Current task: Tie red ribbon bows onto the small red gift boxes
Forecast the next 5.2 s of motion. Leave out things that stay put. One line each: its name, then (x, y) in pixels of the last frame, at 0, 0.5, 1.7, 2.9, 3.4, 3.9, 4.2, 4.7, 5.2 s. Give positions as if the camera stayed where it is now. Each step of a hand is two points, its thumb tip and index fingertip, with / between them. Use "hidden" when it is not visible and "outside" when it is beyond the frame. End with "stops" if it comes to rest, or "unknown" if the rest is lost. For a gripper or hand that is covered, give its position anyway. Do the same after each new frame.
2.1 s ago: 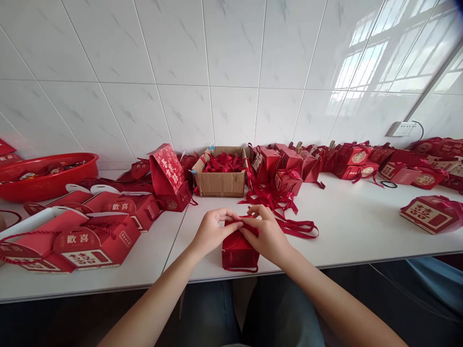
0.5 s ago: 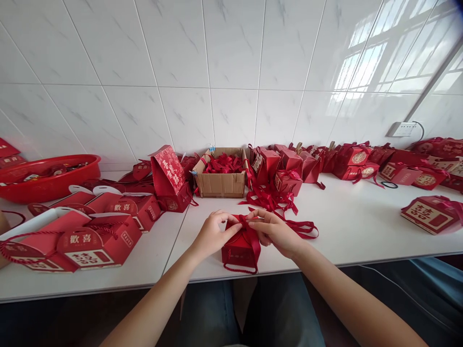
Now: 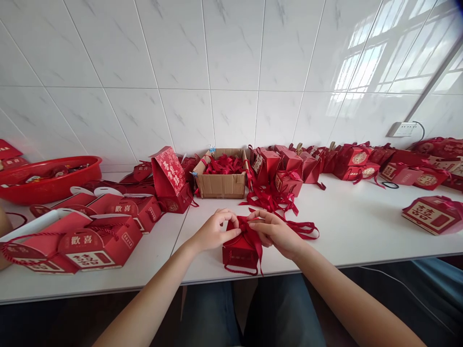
left hand: (240, 229)/(237, 231) (241, 225)/(238, 229) (244, 229)/(234, 235) (242, 223)/(232, 234) (232, 226)/(235, 230) (230, 224)/(235, 227) (229, 220)/(233, 224) (240, 217)/(237, 225) (244, 225)/(226, 231)
right hand: (250, 224)/(250, 221) (247, 228)/(248, 222) (247, 226)/(249, 222) (264, 238)/(264, 238) (246, 223)/(236, 214) (253, 226)/(237, 236) (257, 232)/(238, 246) (255, 226)/(248, 223) (257, 224)/(255, 220)

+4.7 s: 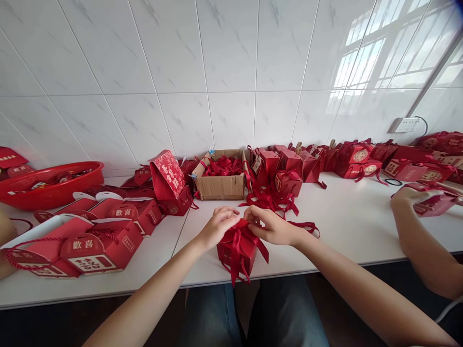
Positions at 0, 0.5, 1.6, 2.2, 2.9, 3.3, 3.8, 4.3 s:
left hand: (238, 219)/(235, 227) (243, 227)/(224, 233) (238, 224)/(234, 230) (248, 232)/(232, 238) (239, 221)/(235, 228) (248, 228)/(243, 231) (247, 236)/(240, 235) (242, 222)/(239, 233)
right hand: (253, 227)/(247, 225) (255, 225)/(254, 222) (251, 229)/(256, 232) (240, 212)/(258, 221) (249, 212)/(255, 219) stops

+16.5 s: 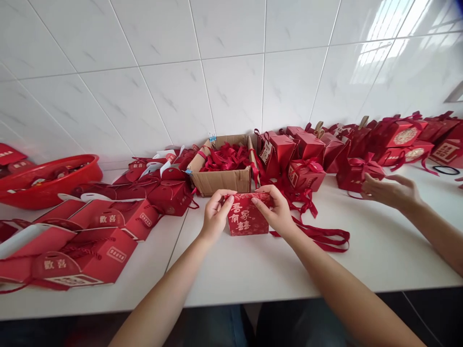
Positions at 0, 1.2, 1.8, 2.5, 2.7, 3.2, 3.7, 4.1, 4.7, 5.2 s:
red floral-print gift box: (248, 214) (246, 217) (241, 229) (239, 232) (240, 232) (240, 232) (241, 231) (241, 231) (242, 230) (255, 208)
cardboard box of red ribbons: (224, 169) (219, 161) (218, 162) (218, 162) (218, 160) (217, 162) (219, 164) (220, 170) stops
short red handle strap: hidden hidden hidden hidden hidden hidden hidden (227, 179) (219, 211) (219, 211)
left hand: (232, 197)/(235, 196) (207, 201)/(213, 203) (212, 207)/(228, 195) (213, 204)/(225, 191) (216, 205)/(227, 195) (222, 192)/(224, 203) (223, 193)/(224, 193) (214, 188)/(217, 184) (222, 195)/(220, 193) (213, 191)/(216, 191)
right hand: (254, 199)/(255, 195) (255, 201)/(254, 198) (253, 218)/(252, 216) (251, 220)/(250, 217) (251, 219)/(250, 216) (251, 217)/(251, 214) (251, 216)/(251, 214) (251, 214)/(251, 213) (251, 214)/(251, 212) (262, 196)/(268, 189)

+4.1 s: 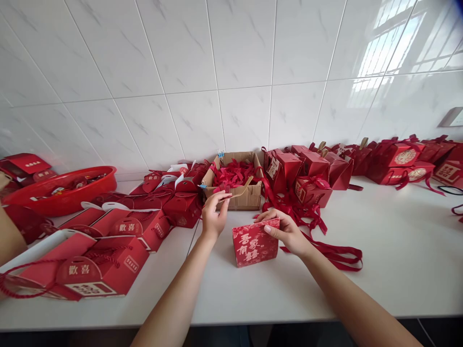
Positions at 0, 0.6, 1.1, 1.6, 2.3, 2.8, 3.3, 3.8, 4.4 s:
red floral-print gift box: (255, 243) (256, 242) (267, 221) (267, 215) stops
short red handle strap: (239, 192) (230, 223) (232, 223) (248, 241) (255, 243) (257, 254) (253, 242) (252, 249) (259, 244)
left hand: (228, 200)/(230, 196) (234, 207)/(232, 206) (227, 203)/(229, 203) (251, 220)/(246, 219) (256, 224)/(251, 222) (260, 229)/(253, 233) (259, 231)/(256, 236) (257, 233)/(257, 240) (260, 225)/(260, 235)
right hand: (265, 226)/(265, 225) (265, 226)/(264, 225) (274, 209)/(279, 202) (260, 234)/(260, 230) (260, 230)/(260, 234) (262, 233)/(272, 240) (261, 229)/(265, 239) (260, 232)/(264, 240) (266, 223)/(259, 223)

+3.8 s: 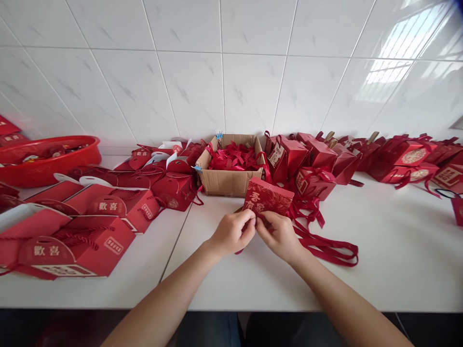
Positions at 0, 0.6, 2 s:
short red handle strap: (247, 239) (256, 235) hidden
left hand: (253, 223)/(252, 230) (258, 216)/(257, 225) (259, 193)/(248, 171)
right hand: (257, 223)/(260, 231) (265, 214)/(257, 213) (265, 222)/(263, 218)

